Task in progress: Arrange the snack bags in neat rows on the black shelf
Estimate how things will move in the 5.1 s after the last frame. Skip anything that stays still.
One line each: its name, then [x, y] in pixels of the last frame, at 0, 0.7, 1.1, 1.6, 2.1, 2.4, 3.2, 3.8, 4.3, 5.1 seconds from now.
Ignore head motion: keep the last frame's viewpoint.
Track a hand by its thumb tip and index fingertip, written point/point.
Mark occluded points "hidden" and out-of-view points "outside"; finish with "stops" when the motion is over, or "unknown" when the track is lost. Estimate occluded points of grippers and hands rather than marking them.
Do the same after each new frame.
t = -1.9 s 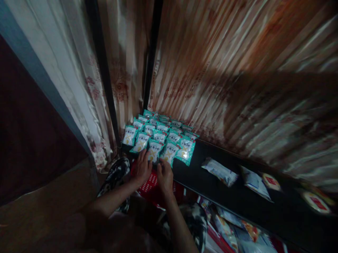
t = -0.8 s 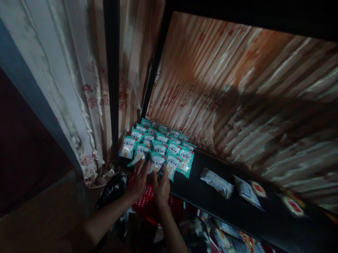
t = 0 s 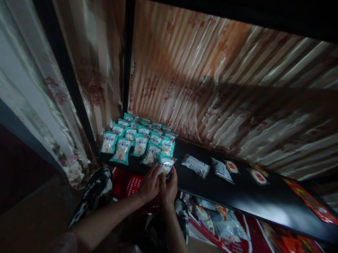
teal and white snack bag: [166, 164] [169, 159] [172, 159] [169, 154] [167, 154] [167, 155] [166, 153] stops
left hand: [157, 177]/[161, 167] [162, 175]/[167, 165] [164, 174]/[172, 165] [164, 168]/[170, 160] [163, 172]/[168, 162] [161, 174]/[167, 167] [141, 159]/[143, 152] [137, 157]/[142, 149] [139, 154]/[141, 146] [139, 155]/[143, 146]
right hand: [164, 173]/[172, 166] [170, 165]/[176, 161] [174, 165]/[178, 163] [172, 160]/[174, 158] [170, 160]/[172, 157] [170, 160]/[173, 157] [144, 135]/[145, 130] [142, 132]/[143, 128] [143, 133]/[144, 130] [145, 163]/[149, 153]

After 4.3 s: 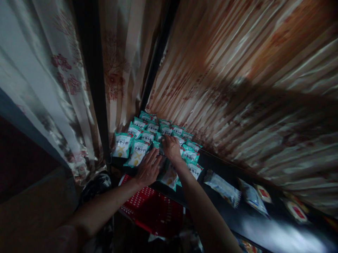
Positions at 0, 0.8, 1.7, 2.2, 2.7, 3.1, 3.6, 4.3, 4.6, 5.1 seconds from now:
left hand: [158, 167]/[163, 157] [159, 168]/[165, 158] [158, 168]/[165, 162] [160, 168]/[165, 163] [139, 157]/[144, 148] [130, 144]/[124, 134] stops
right hand: [164, 140]/[164, 135] [166, 181]/[173, 169] [165, 133]/[167, 127] [163, 131]/[164, 126] [146, 132]/[144, 127] [142, 135]/[140, 130] [140, 135]/[138, 131] [136, 126]/[135, 125] [138, 125]/[137, 123] [139, 164]/[141, 152]

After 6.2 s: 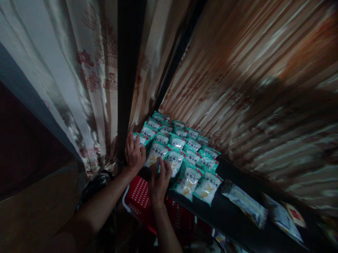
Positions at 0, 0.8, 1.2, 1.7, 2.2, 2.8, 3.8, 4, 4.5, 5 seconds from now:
left hand: [142, 146]/[139, 135] [145, 147]/[142, 135] [153, 152]/[153, 142] [173, 165]/[176, 157] [177, 169]/[184, 161] [174, 172]/[181, 168] [174, 173]/[180, 168] [179, 180]/[186, 175] [183, 189]/[190, 180] [184, 186]/[191, 180]
right hand: [156, 169]/[159, 158] [153, 169]/[159, 158] [164, 175]/[171, 163] [173, 172]/[176, 162] [182, 163]/[183, 152] [178, 144]/[175, 142] [191, 144]/[193, 136] [204, 186]/[208, 174] [186, 201]/[190, 190] [187, 201]/[192, 190]

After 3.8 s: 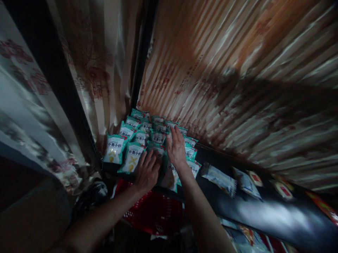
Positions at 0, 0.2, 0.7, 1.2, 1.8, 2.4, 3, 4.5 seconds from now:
left hand: [157, 168]/[162, 162] [162, 174]/[168, 168] [166, 182]/[172, 171] [166, 179]/[172, 172] [160, 168]/[164, 157] [165, 172]/[167, 160] [169, 180]/[172, 165] [170, 180]/[171, 165]
right hand: [168, 137]/[169, 129] [182, 175]/[186, 163] [170, 193]/[173, 181] [171, 192]/[175, 181] [169, 191]/[174, 180] [171, 189]/[174, 178] [183, 174]/[186, 162] [173, 147]/[168, 146]

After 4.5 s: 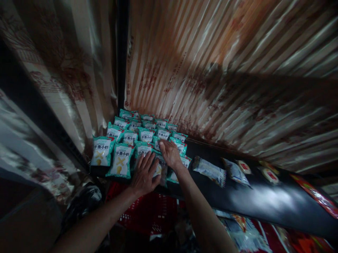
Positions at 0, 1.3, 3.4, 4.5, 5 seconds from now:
right hand: [161, 143]/[156, 143] [194, 173]/[196, 166] [188, 148]/[179, 147] [186, 138]/[178, 139] unknown

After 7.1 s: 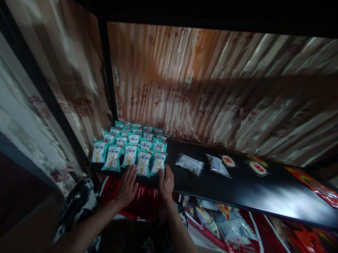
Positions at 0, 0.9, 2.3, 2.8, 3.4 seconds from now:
left hand: [136, 182]/[138, 170] [137, 185]/[136, 172] [133, 188]/[137, 174] [134, 189]/[139, 174] [140, 182]/[147, 170]
right hand: [163, 170]/[164, 165] [164, 171]/[164, 167] [158, 169]/[164, 164] [158, 169]/[166, 162] [165, 159]/[169, 155]

